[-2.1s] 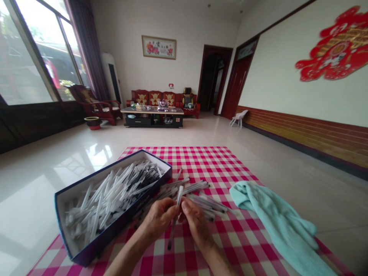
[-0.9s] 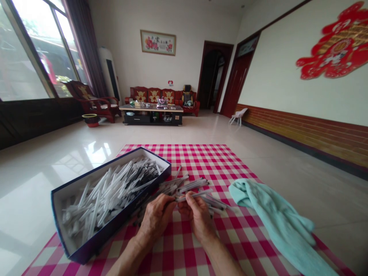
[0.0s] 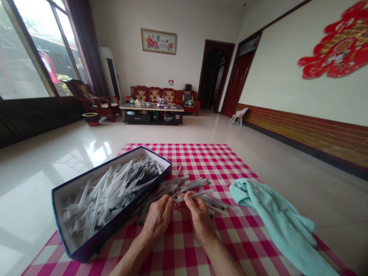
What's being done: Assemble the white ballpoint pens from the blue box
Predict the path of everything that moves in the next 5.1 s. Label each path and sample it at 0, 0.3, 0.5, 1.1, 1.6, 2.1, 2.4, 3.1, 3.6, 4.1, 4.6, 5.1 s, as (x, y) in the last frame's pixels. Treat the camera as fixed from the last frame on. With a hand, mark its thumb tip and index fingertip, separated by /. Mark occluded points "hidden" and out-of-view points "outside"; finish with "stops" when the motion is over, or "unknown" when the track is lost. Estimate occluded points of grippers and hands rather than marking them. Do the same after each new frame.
left hand: (173, 198)/(171, 209) (172, 196)/(170, 211) (174, 199)/(174, 205) (174, 199)/(173, 208) (173, 199)/(174, 205) (173, 198)/(174, 205) (172, 196)/(166, 213) (146, 184)/(146, 181) (147, 189)/(149, 186) (175, 202)/(177, 207) (141, 183)/(144, 189) (139, 182)/(139, 181)
right hand: (187, 195)/(186, 195) (188, 195)/(187, 195) (188, 195)/(187, 194) (188, 195)/(186, 196) (188, 195)/(186, 195) (188, 196)/(187, 196) (188, 195)/(187, 195) (191, 193)/(190, 193) (190, 194)/(190, 193) (189, 193)/(188, 194) (196, 191)/(196, 190) (187, 196)/(184, 196)

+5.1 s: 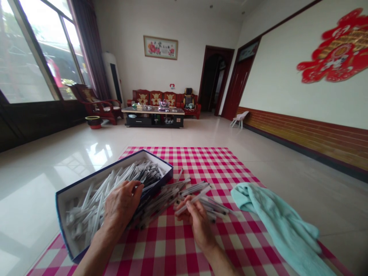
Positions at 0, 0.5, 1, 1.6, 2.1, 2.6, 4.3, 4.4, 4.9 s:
translucent white ballpoint pen: (193, 201) (174, 210) (186, 203) (186, 202) (186, 202) (186, 203) (187, 205) (187, 205) (192, 200)
left hand: (142, 185)/(141, 185) (170, 191)/(170, 186) (177, 197)/(176, 205) (177, 204)/(176, 213) (180, 205)/(179, 205) (178, 206)/(179, 213) (180, 206)/(178, 222) (180, 204)/(178, 221) (187, 206)/(187, 223)
right hand: (189, 200)/(186, 200) (175, 216)/(169, 220) (188, 201)/(184, 199) (188, 199)/(185, 203) (189, 198)/(186, 203) (188, 199)/(188, 203) (190, 199)/(189, 209) (190, 199)/(188, 209) (197, 196)/(187, 197)

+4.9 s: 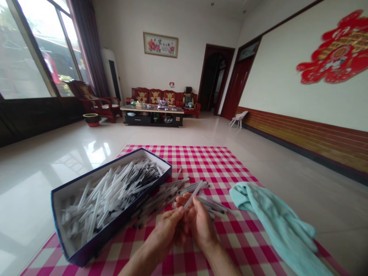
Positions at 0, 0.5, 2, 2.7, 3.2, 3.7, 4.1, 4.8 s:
translucent white ballpoint pen: (190, 199) (193, 198) (191, 198) (109, 176) hidden hidden hidden hidden
left hand: (185, 205)/(185, 222) (188, 213)/(192, 210) (182, 205)/(184, 216) (117, 179)/(117, 187) (118, 178)/(114, 173) (158, 209)/(163, 213) (163, 209)/(163, 211) (174, 209)/(175, 205)

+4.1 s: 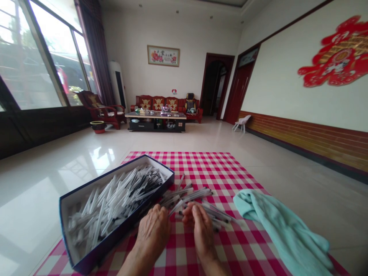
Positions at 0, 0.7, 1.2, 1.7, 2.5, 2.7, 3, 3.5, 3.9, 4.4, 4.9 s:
translucent white ballpoint pen: (187, 212) (191, 211) (195, 207) stops
left hand: (165, 217)/(166, 219) (177, 217)/(177, 213) (178, 218)/(180, 216) (176, 215)/(178, 224) (175, 208)/(173, 225) (176, 209)/(177, 219) (176, 208)/(175, 223) (176, 209)/(175, 221) (177, 210)/(178, 216) (175, 208)/(175, 221) (174, 207)/(171, 224)
right hand: (194, 204)/(189, 205) (199, 203)/(191, 206) (189, 207)/(187, 208) (188, 207)/(185, 213) (186, 209)/(184, 209) (188, 208)/(186, 207) (186, 209)/(185, 209) (186, 209)/(185, 208) stops

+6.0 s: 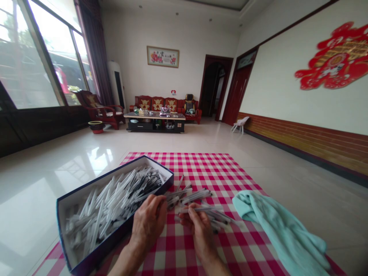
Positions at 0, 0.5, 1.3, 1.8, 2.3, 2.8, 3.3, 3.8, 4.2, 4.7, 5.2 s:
translucent white ballpoint pen: (197, 209) (197, 209) (199, 209) (181, 201) (185, 204) (190, 212) (198, 218) (201, 219) (202, 218) (201, 220) (189, 188)
left hand: (164, 202)/(166, 200) (175, 211)/(178, 215) (128, 188)/(127, 186) (174, 198)/(176, 193) (174, 193)/(173, 196) (185, 212)/(186, 216) (190, 223)/(193, 220) (191, 224)/(193, 234) (193, 225)/(196, 227) (195, 219)/(195, 237) (180, 198)/(182, 202)
right hand: (191, 207)/(189, 206) (193, 206)/(191, 205) (190, 207)/(187, 208) (181, 215)/(174, 213) (194, 209)/(191, 205) unknown

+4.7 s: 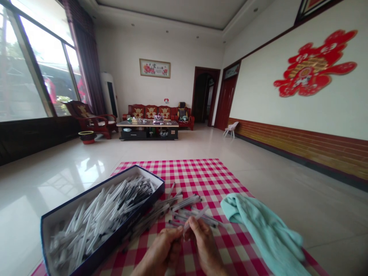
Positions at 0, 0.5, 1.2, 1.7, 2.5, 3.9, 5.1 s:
blue cardboard box of pen parts: (103, 219) (103, 219) (105, 213) (105, 214) (162, 186) stops
translucent white ballpoint pen: (189, 225) (178, 195) (172, 188) (174, 189) (196, 183) (175, 210) (182, 218)
pile of white pens with black ends: (178, 212) (178, 212) (177, 209) (179, 214) (179, 222) (171, 223) (169, 224)
left hand: (183, 224)/(183, 243) (170, 204)/(171, 209) (165, 199)/(167, 203) (163, 202)/(165, 204) (190, 190)/(189, 196) (159, 223)/(162, 219) (167, 231)/(171, 229)
right hand: (193, 217)/(188, 231) (188, 216)/(183, 203) (170, 201)/(163, 195) (176, 212)/(171, 208) (174, 214)/(170, 198) (173, 217)/(171, 206) (177, 215)/(176, 230)

